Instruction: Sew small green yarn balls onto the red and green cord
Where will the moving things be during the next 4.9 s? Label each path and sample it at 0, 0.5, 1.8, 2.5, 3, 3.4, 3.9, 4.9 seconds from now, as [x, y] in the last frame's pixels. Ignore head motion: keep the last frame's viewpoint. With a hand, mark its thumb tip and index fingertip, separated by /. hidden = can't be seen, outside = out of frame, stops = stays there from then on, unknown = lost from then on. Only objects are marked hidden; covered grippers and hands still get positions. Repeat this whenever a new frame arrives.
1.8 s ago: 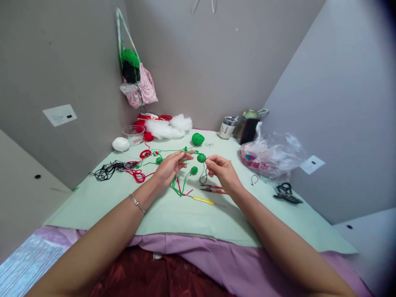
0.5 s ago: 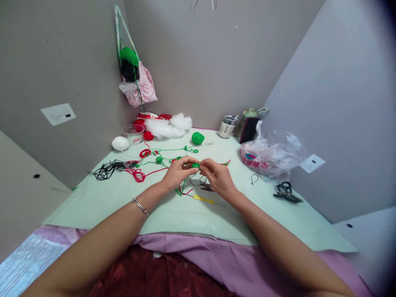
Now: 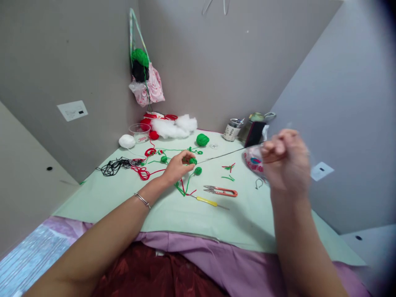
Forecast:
small green crocheted ball: [193, 161] [201, 166] [203, 167] [202, 167] [202, 168] [199, 169] [194, 163] [191, 156]
needle threaded with black yarn: [232, 153] [213, 171] [208, 175] [207, 176] [206, 178] [206, 171] [224, 170] [223, 174]
left hand: [196, 165]/[196, 159] [203, 169]/[204, 162] [204, 171]/[205, 163] [204, 172]/[205, 163] [207, 173]/[204, 168] [203, 173]/[200, 168] [199, 165]/[196, 159] [194, 160]/[192, 153]
right hand: [284, 136]/[281, 138] [220, 164]/[217, 166] [208, 168]/[208, 171] [208, 169]/[207, 171] [208, 170]/[203, 167] [216, 164]/[212, 166] [253, 148]/[251, 151] [263, 183]/[256, 188]

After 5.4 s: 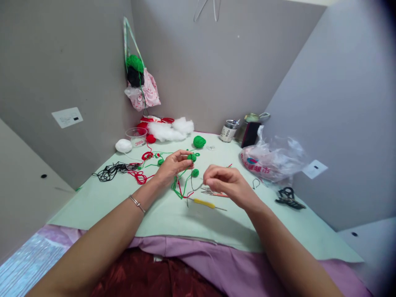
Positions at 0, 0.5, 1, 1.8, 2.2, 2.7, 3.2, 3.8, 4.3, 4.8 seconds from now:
small green crocheted ball: [192, 158] [195, 161] [196, 162] [197, 164] [196, 166] [200, 173] [200, 176] [197, 167] [197, 166] [195, 163]
needle threaded with black yarn: [197, 183] [201, 177] [200, 176] [198, 177] [197, 178] [210, 166] [237, 164] [206, 174] [203, 177] [195, 177]
left hand: [193, 162]/[192, 155] [197, 166]/[194, 159] [197, 165]/[192, 161] [199, 168]/[193, 163] [201, 170]/[194, 165] [205, 179]/[201, 172] [200, 181]/[202, 176] [201, 170]/[200, 162] [200, 170]/[198, 163] [198, 167]/[198, 160]
right hand: [206, 181]/[207, 187] [202, 172]/[201, 176] [203, 172]/[200, 174] [200, 170]/[201, 174] [201, 170]/[203, 171] [217, 158]/[217, 162] [275, 140]/[276, 145] [211, 169]/[206, 170] [209, 173]/[204, 175] [198, 172]/[195, 168]

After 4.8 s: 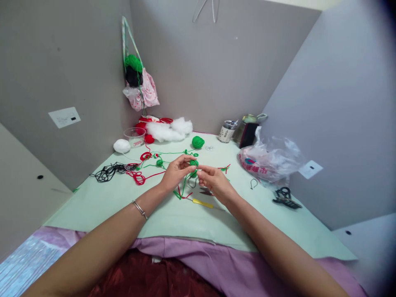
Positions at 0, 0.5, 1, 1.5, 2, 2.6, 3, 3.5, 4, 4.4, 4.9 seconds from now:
needle threaded with black yarn: [194, 177] [199, 174] [195, 175] [198, 174] [193, 175] [205, 175] [200, 180] stops
right hand: [197, 173]/[194, 169] [204, 165]/[200, 170] [201, 168]/[200, 175] [201, 166]/[199, 167] [197, 168]/[194, 174] [212, 165]/[206, 162] [204, 171]/[204, 176] [204, 172]/[204, 177] [200, 171]/[201, 175] [200, 171]/[198, 173] [201, 171]/[198, 171]

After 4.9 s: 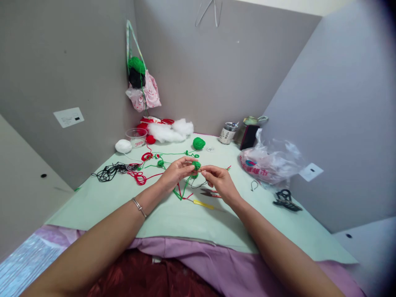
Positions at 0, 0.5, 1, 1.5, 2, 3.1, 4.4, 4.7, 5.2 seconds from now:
small green crocheted ball: [196, 166] [199, 170] [198, 173] [197, 171] [197, 169] [197, 174] [193, 172] [194, 169] [195, 168]
needle threaded with black yarn: [199, 179] [198, 181] [207, 173] [220, 171] [204, 179] [203, 181] [223, 168] [226, 162] [215, 182]
left hand: [197, 167]/[197, 162] [201, 173]/[200, 167] [200, 178]/[202, 171] [199, 176]/[200, 168] [199, 175]/[199, 167] [203, 182]/[196, 171] [197, 175]/[193, 167] [198, 175]/[199, 167] [197, 173]/[197, 164]
right hand: [202, 172]/[199, 172] [200, 173]/[203, 172] [223, 157]/[222, 161] [236, 156]/[235, 158] [208, 172]/[207, 176] [200, 175]/[204, 178] [258, 152]/[256, 156] [260, 148]/[258, 151] [243, 203]/[242, 204]

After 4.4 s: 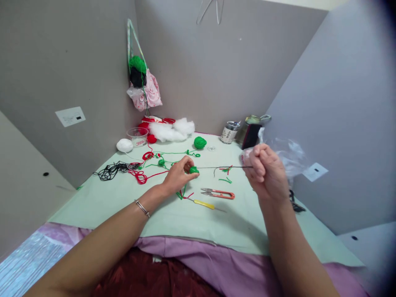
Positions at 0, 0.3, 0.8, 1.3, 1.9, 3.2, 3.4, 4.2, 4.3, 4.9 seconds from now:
small green crocheted ball: [194, 171] [195, 168] [196, 167] [195, 161] [196, 163] [199, 168] [202, 174] [206, 186] stops
needle threaded with black yarn: [225, 167] [228, 162] [216, 181] [202, 184] [201, 180] [200, 178] [204, 181] [226, 174] stops
left hand: [198, 174]/[194, 166] [199, 175]/[200, 166] [198, 172]/[198, 163] [197, 166]/[195, 158] [200, 168]/[195, 161] [202, 174]/[197, 170] [205, 179]/[203, 174] [207, 191]/[208, 187] [206, 191]/[207, 186] [203, 191]/[203, 187]
right hand: [261, 151]/[258, 155] [262, 147]/[260, 150] [245, 203]/[243, 204] [208, 185]/[207, 187] [204, 174]/[203, 176] [205, 169]/[204, 170] [206, 170]/[206, 173] [243, 150]/[251, 155] [243, 150]/[249, 153] [240, 151]/[244, 153]

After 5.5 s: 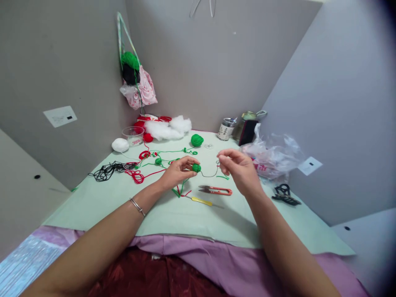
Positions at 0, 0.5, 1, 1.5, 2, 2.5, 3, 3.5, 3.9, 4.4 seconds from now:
needle threaded with black yarn: [212, 173] [201, 174] [200, 175] [199, 174] [199, 176] [213, 166] [207, 174] [204, 176] stops
left hand: [198, 175]/[199, 165] [195, 167]/[195, 160] [196, 168]/[196, 162] [195, 166]/[196, 160] [198, 172]/[196, 167] [194, 176]/[197, 168] [197, 173]/[198, 164] stops
right hand: [220, 157]/[219, 158] [204, 169]/[202, 172] [203, 171]/[201, 174] [201, 169]/[200, 171] [200, 172]/[200, 172] [235, 149]/[234, 152] [214, 165]/[210, 167] [209, 167]/[206, 172] [207, 169]/[205, 173] [204, 170]/[205, 173]

